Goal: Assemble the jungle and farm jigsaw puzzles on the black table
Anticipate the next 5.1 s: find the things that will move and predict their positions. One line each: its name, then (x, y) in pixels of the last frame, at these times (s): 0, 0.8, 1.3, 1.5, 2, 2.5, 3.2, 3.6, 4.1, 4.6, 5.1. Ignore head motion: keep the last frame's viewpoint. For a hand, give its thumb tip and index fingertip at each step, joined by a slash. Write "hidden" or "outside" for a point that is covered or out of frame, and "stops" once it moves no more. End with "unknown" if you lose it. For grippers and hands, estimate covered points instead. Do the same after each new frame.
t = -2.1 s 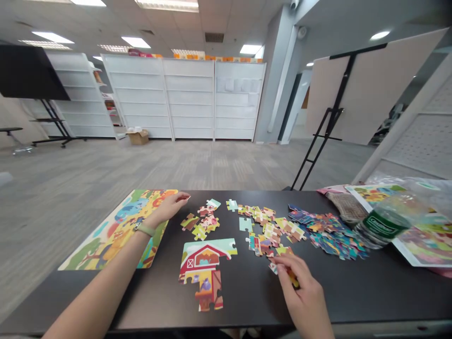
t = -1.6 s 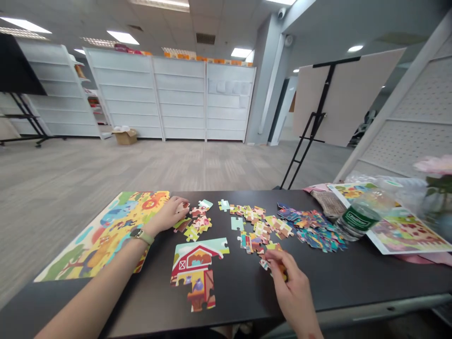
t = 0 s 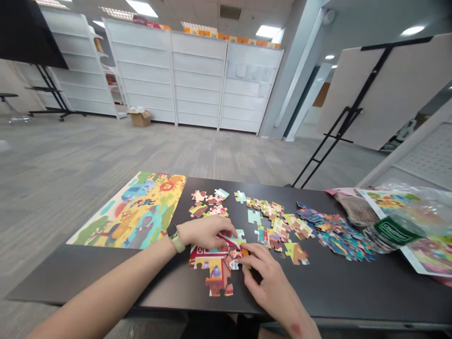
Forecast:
farmer puzzle piece: (236, 258) (239, 274) (238, 280) (236, 281) (238, 281) (247, 274) stops
red barn wall edge puzzle piece: hidden hidden hidden hidden hidden (285, 247) (294, 255) (204, 275) (203, 280) (202, 275) (200, 272)
left hand: (226, 245)/(238, 240) (226, 243)/(234, 244) (229, 266)/(234, 245) (230, 266)/(235, 246) (231, 267)/(236, 247) (232, 268)/(236, 247) (228, 263)/(236, 246) (232, 257)/(236, 243) (230, 255)/(235, 242) (231, 255)/(235, 242) (230, 230)/(238, 223)
right hand: (249, 267)/(236, 262) (253, 282)/(239, 277) (251, 288)/(240, 289) (249, 286)/(235, 285) (240, 285)/(235, 286) (285, 254)/(279, 233) (284, 253)/(277, 246) (221, 288)/(206, 281) (220, 288)/(206, 294) (218, 285)/(201, 283) (211, 294)/(199, 281)

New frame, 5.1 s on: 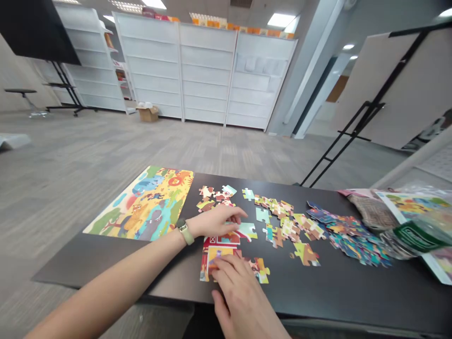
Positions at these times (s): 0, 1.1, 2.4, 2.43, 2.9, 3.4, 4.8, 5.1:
red barn window puzzle piece: hidden hidden (291, 232) (291, 232) (291, 233) hidden (269, 245) (269, 245)
left hand: (239, 228)/(247, 221) (233, 209)/(234, 201) (229, 208)/(230, 199) (229, 208)/(230, 199) (230, 208)/(230, 198) (240, 236)/(246, 228) (239, 229)/(238, 229) (240, 232)/(240, 230)
right hand: (220, 290)/(208, 277) (299, 262)/(288, 256) (302, 251)/(295, 240) (301, 247)/(294, 235) (297, 239)/(285, 223) unknown

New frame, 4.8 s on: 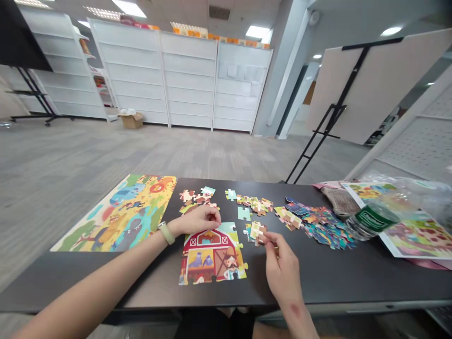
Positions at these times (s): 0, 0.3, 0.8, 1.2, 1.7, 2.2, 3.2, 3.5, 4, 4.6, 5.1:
fence edge puzzle piece: (258, 233) (257, 231) (258, 238) (290, 237) (291, 238) (291, 238) (291, 238) (291, 238) (292, 238) (274, 249) (274, 249)
pink pig body puzzle piece: hidden hidden hidden (258, 239) (262, 245) (257, 274) (259, 263) stops
brown and green fence puzzle piece: hidden hidden hidden (289, 218) (289, 218) (289, 218) (289, 218) (289, 218) (289, 218) (292, 220) (274, 232)
left hand: (219, 228)/(218, 228) (220, 231)/(221, 229) (220, 229)/(221, 229) (220, 229)/(221, 229) (214, 266)/(231, 243) (212, 247)/(223, 232) (189, 196)/(186, 194) (212, 217)/(217, 210) (202, 201)/(197, 196) (203, 200)/(201, 199) (201, 201)/(202, 200)
right hand: (268, 241)/(262, 237) (261, 242)/(254, 234) (264, 246)/(260, 234) (297, 247)/(289, 238) (261, 250)/(264, 238) (260, 286)/(262, 274) (260, 272)/(265, 263) (261, 272)/(264, 261) (301, 251)/(296, 240) (296, 233)/(283, 221) (295, 242)/(283, 230)

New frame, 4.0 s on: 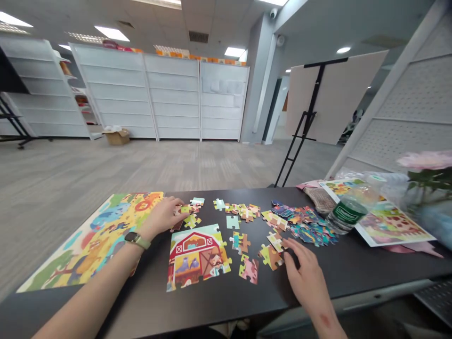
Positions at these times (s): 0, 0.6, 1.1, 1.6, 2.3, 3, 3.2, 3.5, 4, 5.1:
fence edge puzzle piece: (277, 241) (261, 255) stops
green chicken puzzle piece: hidden (267, 222) (267, 222) (267, 222) (270, 226) (163, 304) (151, 302) (155, 300) (161, 304) (172, 288)
pig head corner puzzle piece: hidden hidden (270, 231) (282, 251) (283, 253) (283, 253) (283, 253) (283, 253) (283, 253) (291, 283)
brown and green fence puzzle piece: (275, 220) (277, 223) (261, 237) stops
left hand: (189, 214)/(185, 209) (190, 213)/(189, 212) (189, 214)/(190, 213) (190, 217)/(193, 215) (192, 217)/(196, 216) (202, 240)/(208, 232) (201, 239)/(206, 232) (202, 239)/(206, 235) (202, 242)/(207, 240) (196, 272)/(197, 258)
right hand: (287, 253)/(282, 242) (282, 235)/(270, 225) (282, 244)/(270, 234) (291, 260)/(284, 244) (275, 230)/(274, 229) (204, 301)/(191, 297) (181, 308)/(166, 312) (186, 308)/(169, 311) (188, 313)/(171, 309) (294, 303)/(298, 295)

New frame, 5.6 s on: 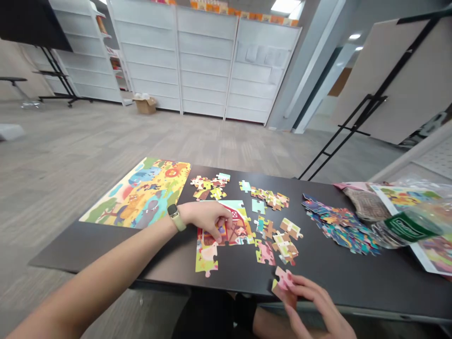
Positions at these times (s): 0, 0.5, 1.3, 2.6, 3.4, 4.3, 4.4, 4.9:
fence edge puzzle piece: (285, 245) (285, 245) (285, 245) (285, 245) (285, 245) (285, 243) (285, 248) (319, 257)
pink pig body puzzle piece: (265, 252) (265, 252) (265, 252) (253, 267) (227, 266) (221, 268) stops
pig head corner puzzle piece: (285, 285) (211, 283) (207, 283) (200, 266) stops
left hand: (222, 245)/(228, 232) (220, 243)/(229, 230) (221, 242)/(229, 229) (211, 248)/(239, 220) (211, 249)/(237, 221) (225, 203)/(228, 205) stops
right hand: (288, 301)/(288, 288) (209, 297)/(210, 286) (203, 300)/(202, 288) (269, 281)/(261, 267) (220, 285)/(218, 270) (284, 253)/(286, 239) (287, 254)/(286, 245) (336, 271)/(323, 253)

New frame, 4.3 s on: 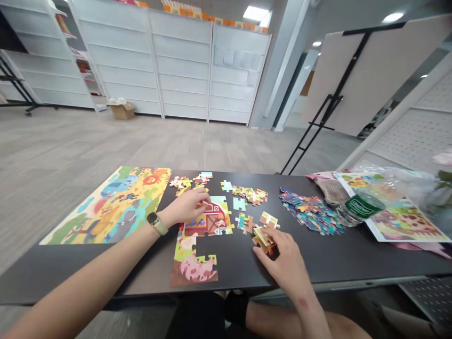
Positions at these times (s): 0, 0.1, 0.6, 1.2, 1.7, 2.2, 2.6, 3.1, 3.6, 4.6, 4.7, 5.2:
fence edge puzzle piece: (263, 236) (264, 241) (295, 244) stops
green and brown puzzle piece: (265, 248) (265, 248) (265, 248) (265, 248) (238, 255) (201, 244) (194, 252) (198, 252) (201, 250) stops
left hand: (206, 205)/(208, 206) (208, 209)/(210, 211) (206, 207)/(209, 209) (207, 208)/(210, 210) (208, 210)/(210, 211) (211, 211)/(215, 213) (211, 211)/(215, 213) (211, 212)/(215, 213) (213, 214)/(217, 214) (201, 242)/(221, 221) (202, 243)/(222, 221) (185, 188)/(192, 186)
right hand: (262, 245)/(264, 232) (265, 246)/(264, 238) (308, 255)/(298, 240) (281, 263)/(270, 246) (242, 263)/(237, 247) (215, 249)/(203, 243) (209, 259)/(193, 257) (192, 282)/(195, 252) (182, 299)/(193, 255) (217, 263)/(203, 258) (214, 264)/(201, 261) (208, 266)/(204, 252)

